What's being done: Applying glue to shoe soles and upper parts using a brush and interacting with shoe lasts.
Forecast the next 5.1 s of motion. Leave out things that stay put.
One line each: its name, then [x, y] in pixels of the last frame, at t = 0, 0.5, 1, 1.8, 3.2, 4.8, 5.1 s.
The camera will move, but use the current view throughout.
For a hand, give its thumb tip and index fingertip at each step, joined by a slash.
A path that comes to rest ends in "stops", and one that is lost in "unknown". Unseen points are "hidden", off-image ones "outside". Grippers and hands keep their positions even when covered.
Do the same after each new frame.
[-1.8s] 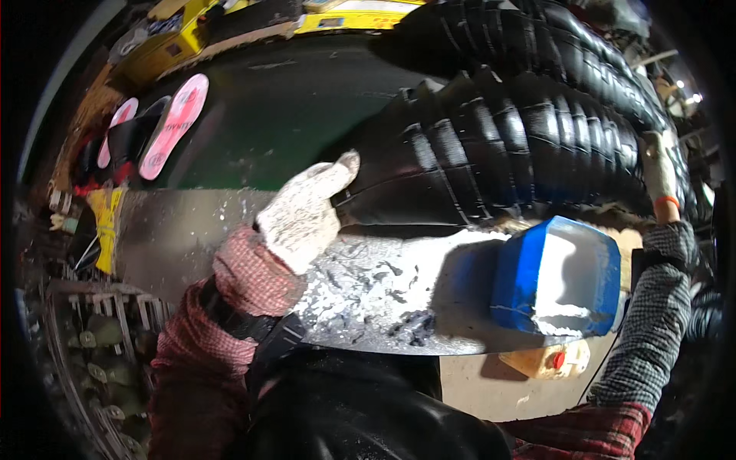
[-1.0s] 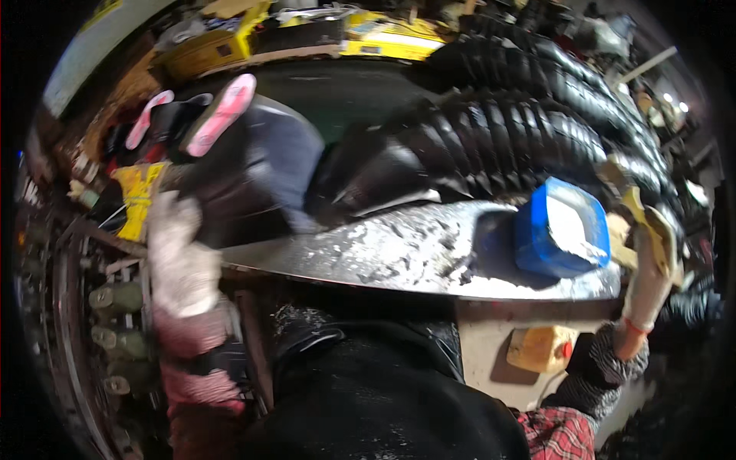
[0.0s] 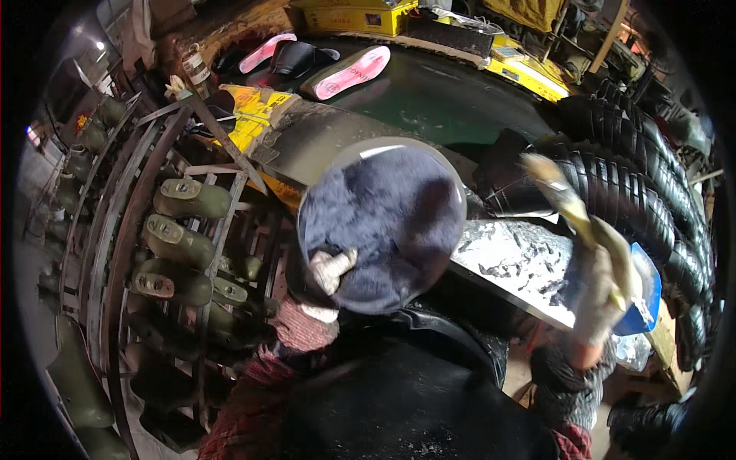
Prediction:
wooden glue brush: [568, 205] [514, 205] [374, 320] [507, 274] [516, 248] [661, 316] [484, 255]
black fur-lined shoe upper: [382, 224] [374, 225] [448, 197] [410, 218] [322, 62] stops
green shoe last with pink insole: hidden hidden hidden hidden hidden [401, 269] [392, 246]
left hand: [360, 250]/[353, 214] [358, 270]/[365, 251] [388, 255]/[395, 239] [386, 244]/[390, 237] [339, 110]/[349, 110] [327, 293]/[352, 286] [356, 284]/[381, 281]
right hand: [594, 249]/[591, 227] [545, 220]/[530, 213] [401, 356]/[390, 323] [536, 291]/[531, 288] [541, 261]/[535, 249] [675, 320]/[670, 314] [526, 272]/[524, 261]

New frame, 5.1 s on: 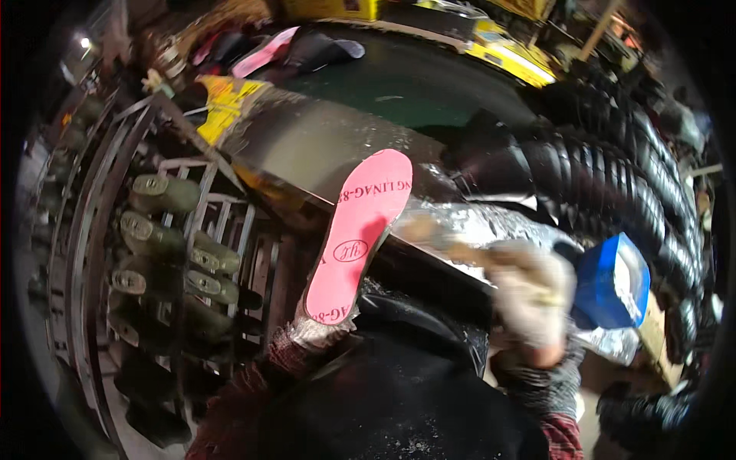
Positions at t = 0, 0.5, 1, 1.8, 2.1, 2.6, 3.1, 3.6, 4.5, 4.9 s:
wooden glue brush: [451, 246] [421, 149] [356, 313] [415, 256] [373, 198] [448, 243] [648, 267] [636, 318] [428, 160] [452, 291]
green shoe last with pink insole: [357, 236] [378, 251] [380, 231] [376, 257] [377, 249] [330, 133] [312, 53] stops
black fur-lined shoe upper: [483, 161] [483, 161] [483, 161] [483, 161] [483, 161] [483, 161] [497, 162] [355, 239] [390, 233] [395, 207]
left hand: [325, 275]/[351, 271] [325, 273]/[348, 270] [309, 269]/[340, 270] [316, 273]/[345, 267] [308, 269]/[335, 264] [281, 141]/[306, 148] [436, 144]/[446, 149] [281, 247]/[297, 236] [331, 245]/[349, 239] [341, 202]/[357, 196]
right hand: [497, 264]/[496, 253] [450, 138]/[442, 148] [401, 329]/[388, 298] [457, 289]/[446, 267] [416, 247]/[395, 229] [474, 281]/[472, 256] [646, 303]/[653, 288] [646, 329]/[648, 324] [470, 181]/[459, 160] [483, 308]/[477, 295]

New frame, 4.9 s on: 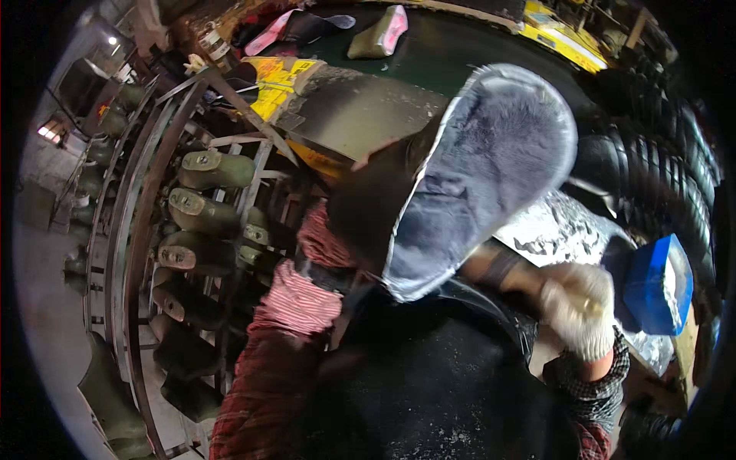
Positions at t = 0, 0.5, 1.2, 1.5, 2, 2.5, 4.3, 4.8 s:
wooden glue brush: [517, 276] [613, 219] [504, 253] [549, 224] [523, 228] [398, 280] hidden [700, 315]
black fur-lined shoe upper: [466, 184] [455, 195] [488, 228] [436, 136] [400, 27] stops
left hand: [407, 177]/[423, 172] [414, 212]/[419, 193] [423, 239]/[432, 224] [410, 173]/[412, 159] [308, 146]/[314, 134] [96, 436]/[90, 436] [386, 246]/[401, 253] [362, 248]/[382, 256]
right hand: [547, 297]/[542, 283] [627, 268]/[628, 247] [514, 301]/[519, 263] [569, 266]/[570, 239] [570, 240]/[556, 231] [443, 295]/[436, 276] [510, 366]/[508, 351] [698, 336]/[700, 326]

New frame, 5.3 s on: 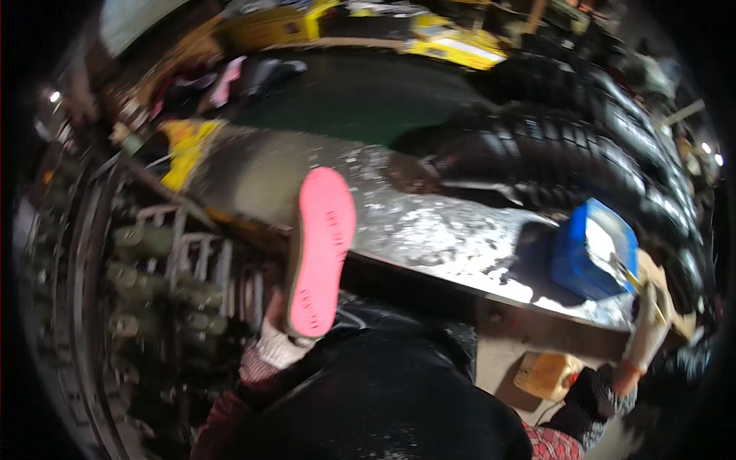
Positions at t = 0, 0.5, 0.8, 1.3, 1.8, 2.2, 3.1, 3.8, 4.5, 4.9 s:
wooden glue brush: [634, 281] [358, 180] [332, 178] [313, 300] [381, 236] [333, 280] [647, 231] [581, 167] [552, 121] [428, 172]
green shoe last with pink insole: [320, 253] [330, 263] [331, 260] [338, 250] [335, 264] [318, 261] [271, 85] stops
black fur-lined shoe upper: [460, 155] [460, 155] [460, 155] [460, 155] [460, 155] [460, 155] [457, 155] [285, 210] [204, 152] [212, 145]
black fur-lined shoe upper: hidden hidden hidden hidden hidden hidden [496, 153] [339, 189] [477, 201] [365, 229]
left hand: [274, 285]/[305, 284] [294, 289]/[317, 281] [298, 283]/[315, 275] [283, 286]/[313, 275] [288, 286]/[315, 279] [276, 287]/[304, 278] [402, 151]/[404, 155] [223, 236]/[252, 206] [205, 164]/[200, 157] [365, 244]/[366, 229]
right hand: [647, 285]/[646, 279] [381, 181]/[376, 179] [357, 179]/[358, 184] [341, 304]/[338, 288] [415, 239]/[409, 228] [369, 323]/[347, 304] [646, 282]/[650, 265] [586, 234]/[586, 206] [551, 195]/[550, 183] [413, 262]/[418, 242]

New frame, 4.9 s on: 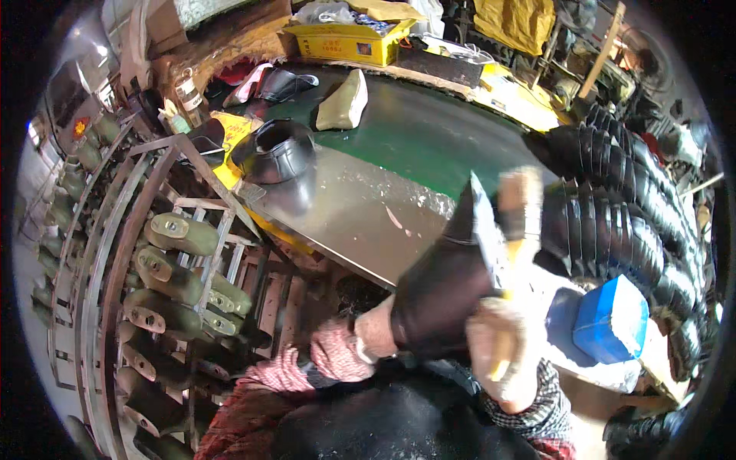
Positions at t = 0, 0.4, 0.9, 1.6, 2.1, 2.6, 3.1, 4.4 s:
wooden glue brush: [520, 247] [568, 311] [527, 262] [424, 383] [504, 340] [520, 311] [512, 385] [384, 316]
black fur-lined shoe upper: [446, 282] [388, 274] [385, 274] [448, 247] [444, 255] [400, 249] [434, 279] [351, 104]
left hand: [436, 293]/[439, 279] [382, 304]/[389, 296] [366, 304]/[381, 303] [381, 275]/[405, 279] [383, 238]/[412, 248] [350, 270]/[386, 284] [346, 290]/[387, 304] unknown
right hand: [490, 321]/[499, 306] [579, 336]/[580, 321] [544, 279]/[537, 272] [466, 405]/[471, 371] [525, 349]/[515, 347] [548, 320]/[544, 311] [516, 402]/[521, 381] [440, 327]/[427, 308]

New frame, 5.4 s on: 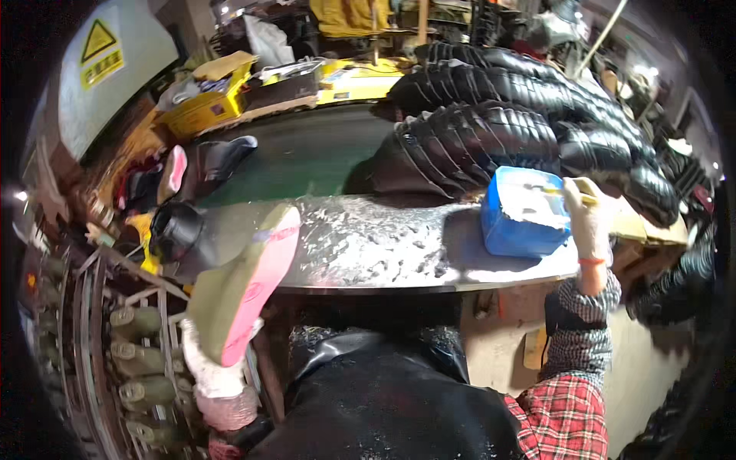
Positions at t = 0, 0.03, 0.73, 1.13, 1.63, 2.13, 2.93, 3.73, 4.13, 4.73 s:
wooden glue brush: [563, 193] [561, 197] [306, 218] [303, 200] [300, 339] [348, 217] [245, 341] [424, 222] [575, 198] [494, 217]
black fur-lined shoe upper: [178, 232] [178, 232] [178, 232] [178, 232] [178, 232] [178, 232] [178, 232] [277, 240] [296, 250] [294, 272]
green shoe last with pink insole: [244, 287] [252, 282] [305, 300] [312, 297] [309, 289] [314, 305] [270, 224] [234, 152] stops
left hand: [182, 322]/[204, 298] [199, 308]/[221, 287] [272, 329]/[287, 317] [280, 328]/[296, 317] [276, 321]/[293, 309] [280, 331]/[296, 319] [221, 253]/[233, 244] [258, 290]/[250, 270] [271, 260]/[266, 225] [280, 298]/[286, 284]
right hand: [568, 191]/[570, 191] [562, 190]/[566, 196] [316, 219]/[316, 214] [312, 187]/[316, 194] [334, 342]/[318, 322] [371, 219]/[368, 211] [267, 384]/[247, 356] [439, 238]/[447, 224] [601, 198]/[596, 192] [530, 234]/[530, 216]

